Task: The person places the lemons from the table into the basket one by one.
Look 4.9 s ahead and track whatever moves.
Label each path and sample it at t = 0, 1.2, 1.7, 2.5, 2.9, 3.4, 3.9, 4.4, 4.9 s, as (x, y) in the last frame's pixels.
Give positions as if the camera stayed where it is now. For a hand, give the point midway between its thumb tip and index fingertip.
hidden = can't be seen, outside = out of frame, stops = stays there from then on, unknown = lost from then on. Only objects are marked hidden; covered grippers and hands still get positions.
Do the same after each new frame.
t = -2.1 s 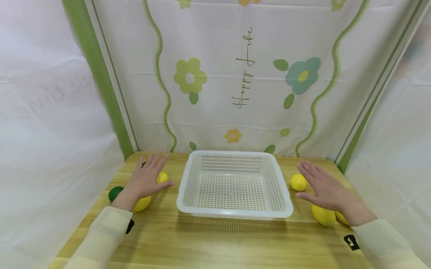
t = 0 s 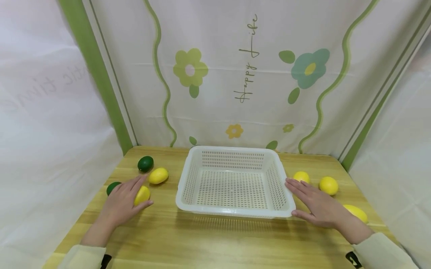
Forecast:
yellow lemon: (141, 196) (141, 196) (140, 195) (141, 195) (142, 195) (142, 194) (142, 193) (144, 190) (146, 185)

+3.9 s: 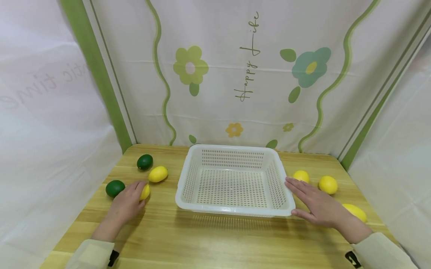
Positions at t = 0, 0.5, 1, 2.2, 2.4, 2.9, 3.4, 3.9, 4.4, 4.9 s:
yellow lemon: (141, 192) (144, 188) (146, 183) (159, 171) (165, 168) (179, 167) (190, 166) (197, 164) (202, 166) (205, 167)
left hand: (142, 193) (144, 190) (145, 184) (159, 171) (165, 170) (179, 168) (190, 167) (198, 165) (204, 168) (207, 169)

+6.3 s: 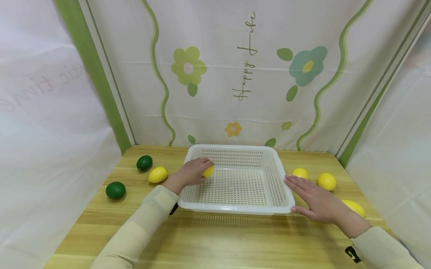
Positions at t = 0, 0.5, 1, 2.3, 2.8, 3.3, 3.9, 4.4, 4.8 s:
yellow lemon: (206, 170) (215, 172) stops
left hand: (209, 173) (208, 173) (207, 171) (183, 158) (172, 160) (167, 165) (165, 170) stops

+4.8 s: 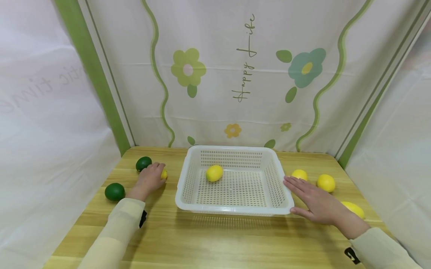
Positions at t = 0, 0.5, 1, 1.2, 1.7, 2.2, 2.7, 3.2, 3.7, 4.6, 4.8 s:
yellow lemon: (159, 176) (159, 175) (159, 175) (159, 175) (159, 176) (159, 175) (159, 171) (161, 167) (164, 163) (176, 162) (180, 162)
left hand: (163, 173) (164, 175) (163, 175) (162, 175) (163, 175) (162, 174) (163, 171) (162, 166) (166, 162) (178, 159) (182, 160)

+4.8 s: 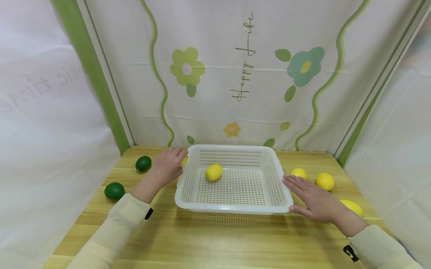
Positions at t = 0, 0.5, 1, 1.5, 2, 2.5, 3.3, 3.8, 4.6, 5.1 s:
yellow lemon: (180, 161) (189, 164) (197, 168) (204, 171) (206, 174) (206, 177) (205, 179) (205, 180) (208, 188) (208, 188)
left hand: (182, 159) (191, 163) (201, 168) (206, 171) (209, 174) (209, 178) (209, 182) (209, 183) (207, 180) (206, 180)

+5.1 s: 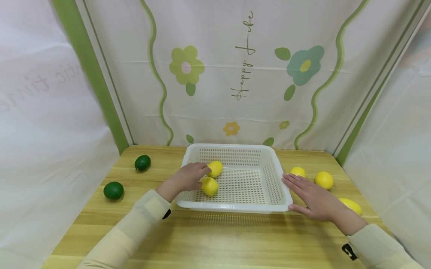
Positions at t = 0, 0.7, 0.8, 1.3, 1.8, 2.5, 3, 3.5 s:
left hand: (205, 179) (205, 177) (205, 177) (201, 172) (188, 168) (169, 173) (160, 177) (144, 177)

